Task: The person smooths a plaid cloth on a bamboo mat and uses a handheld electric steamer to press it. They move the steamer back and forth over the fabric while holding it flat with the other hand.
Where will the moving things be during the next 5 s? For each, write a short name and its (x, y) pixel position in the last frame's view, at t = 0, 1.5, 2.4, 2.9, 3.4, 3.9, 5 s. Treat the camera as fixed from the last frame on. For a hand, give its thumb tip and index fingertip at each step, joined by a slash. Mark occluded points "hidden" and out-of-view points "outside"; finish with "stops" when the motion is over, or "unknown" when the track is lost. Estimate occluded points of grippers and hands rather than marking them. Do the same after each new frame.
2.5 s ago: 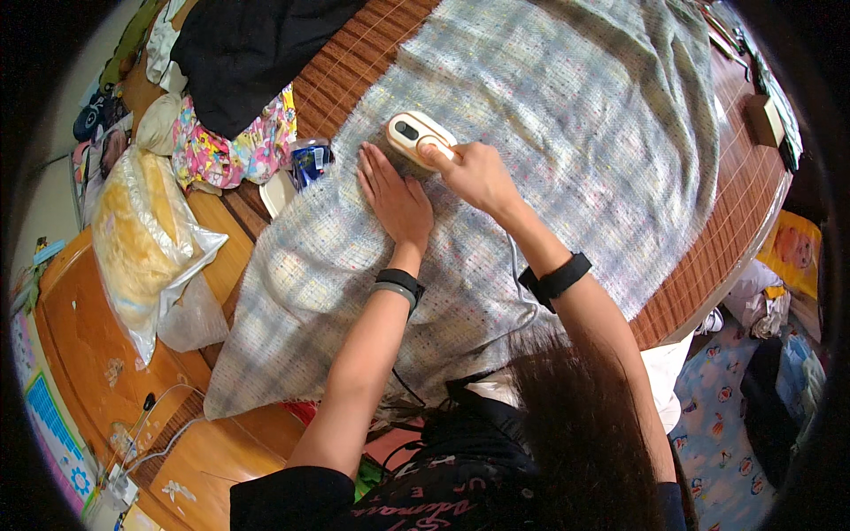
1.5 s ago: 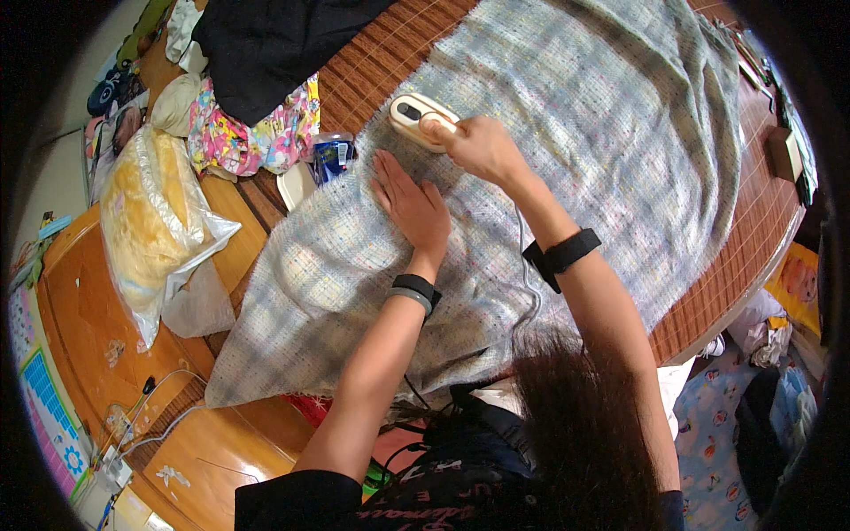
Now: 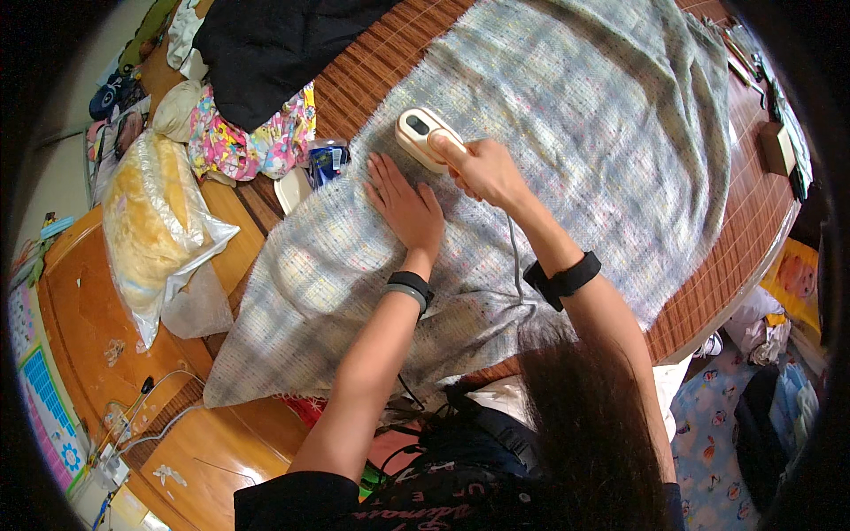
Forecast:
white handheld steamer: (430, 138) (516, 152) (535, 180) (564, 181) (532, 234) (569, 213) (584, 232)
right hand: (433, 135)/(457, 174) (530, 159)/(540, 198) (549, 195)/(558, 229) (576, 199)/(577, 236) (546, 256)/(557, 273) (585, 232)/(585, 262) (595, 254)/(588, 281)

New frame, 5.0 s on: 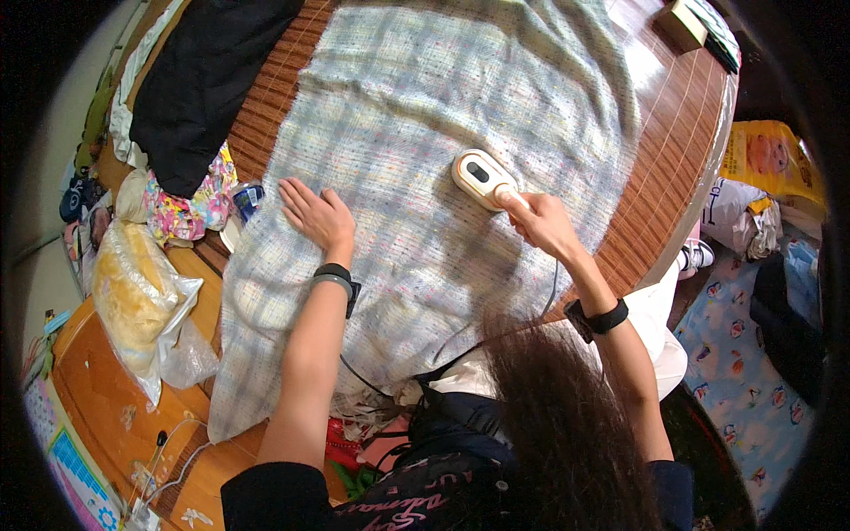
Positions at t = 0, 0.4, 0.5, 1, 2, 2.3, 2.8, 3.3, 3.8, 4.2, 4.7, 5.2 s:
white handheld steamer: (486, 181) (490, 219) (491, 220) (494, 205) (496, 216) (517, 202) (512, 232) (535, 200) (549, 219) (540, 240) (574, 196) (555, 248)
left hand: (322, 187)/(290, 176) (415, 210)/(376, 179) (478, 253)/(429, 208) (487, 274)/(429, 217) (488, 274)/(428, 215) (486, 276)/(428, 217) (486, 274)/(426, 215) (487, 276)/(427, 217) (493, 267)/(453, 222) (509, 296)/(471, 233) stops
right hand: (501, 195)/(515, 227) (502, 230)/(519, 260) (502, 230)/(520, 261) (507, 211)/(520, 234) (514, 228)/(531, 254) (528, 211)/(539, 235) (527, 244)/(540, 268) (547, 206)/(561, 238) (566, 227)/(569, 263) (556, 250)/(563, 273) (587, 207)/(590, 240) (572, 260)/(575, 276)

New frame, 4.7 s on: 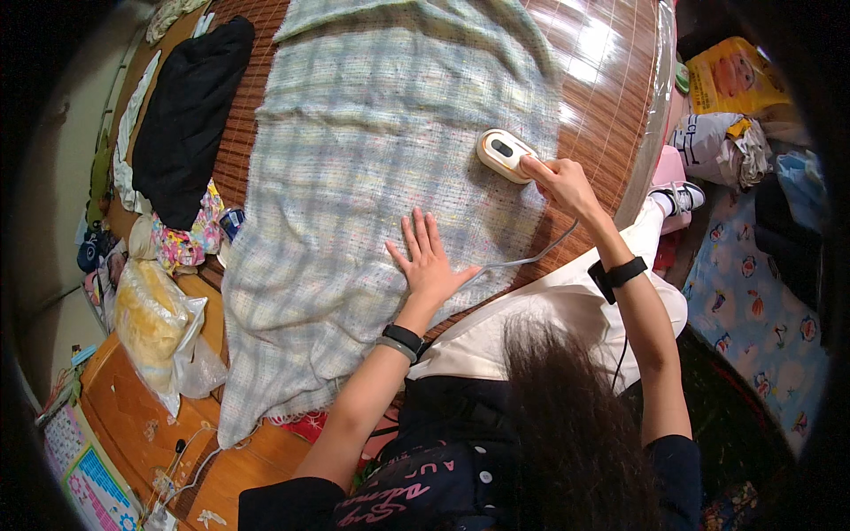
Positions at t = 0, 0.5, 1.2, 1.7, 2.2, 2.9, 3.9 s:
white handheld steamer: (509, 155) (505, 211) (511, 222) (533, 177) (480, 208) (497, 131) (587, 203)
right hand: (521, 161)/(541, 196) (521, 217)/(537, 236) (532, 229)/(547, 246) (552, 182)/(561, 204) (492, 211)/(516, 238) (508, 131)/(523, 165) (613, 235)/(592, 262)

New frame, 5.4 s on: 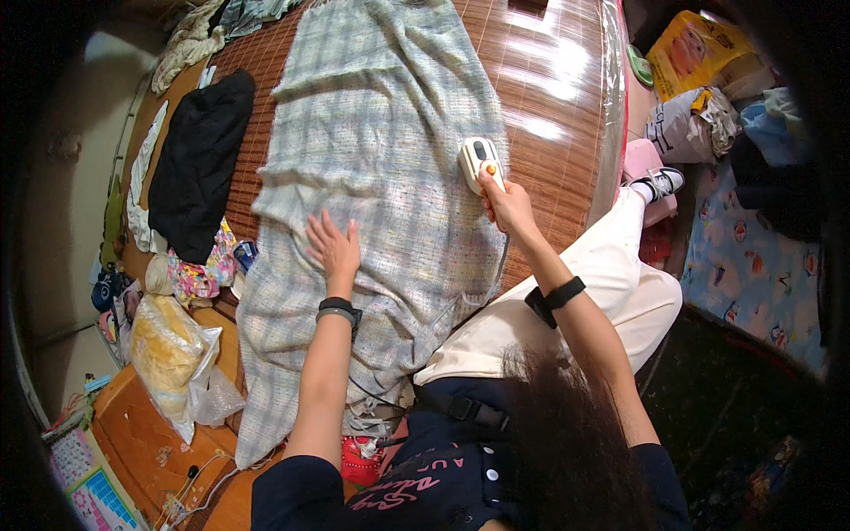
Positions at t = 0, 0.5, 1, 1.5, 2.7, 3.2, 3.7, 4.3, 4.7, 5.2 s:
white handheld steamer: (482, 165) (529, 153) (468, 180) (467, 177) (517, 133) (396, 205) (459, 133) (362, 207) (384, 155) (336, 198)
pale plaid cloth: (379, 212) (376, 218) (374, 220) (376, 221) (376, 221) (377, 229) (379, 225) stops
left hand: (352, 221)/(322, 209) (377, 238)/(348, 218) (480, 288)/(479, 256) (461, 264)/(440, 226) (468, 275)/(419, 221) (408, 260)/(340, 235) (411, 259)/(343, 235) (369, 243)/(306, 232) (363, 263)/(302, 243) (365, 264)/(302, 243)
right hand: (483, 171)/(485, 197) (528, 157)/(522, 181) (481, 173)/(486, 209) (481, 177)/(492, 213) (525, 126)/(528, 163) (395, 203)/(422, 226) (469, 128)/(482, 161) (360, 206)/(397, 224) (383, 152)/(412, 175) (336, 192)/(371, 209)

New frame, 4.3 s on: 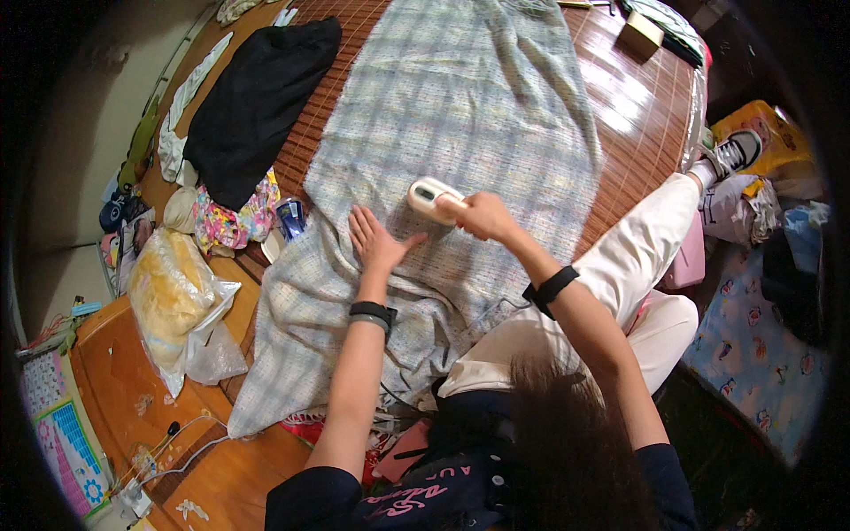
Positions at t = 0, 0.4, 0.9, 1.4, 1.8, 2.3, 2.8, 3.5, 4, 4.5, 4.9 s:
white handheld steamer: (437, 200) (469, 154) (409, 183) (451, 133) (401, 163) (421, 125) (365, 180) (356, 134) (355, 117) (375, 182) (398, 137)
left hand: (426, 237)/(360, 206) (413, 255)/(352, 217) (415, 256)/(351, 217) (417, 259)/(354, 218) stops
right hand: (439, 200)/(465, 227) (472, 151)/(489, 182) (414, 178)/(441, 204) (457, 128)/(478, 160) (404, 159)/(430, 188) (422, 119)/(446, 148) (360, 173)/(394, 192) (355, 128)/(386, 153) (349, 111)/(381, 128) (375, 171)/(404, 200) (396, 134)/(422, 159)

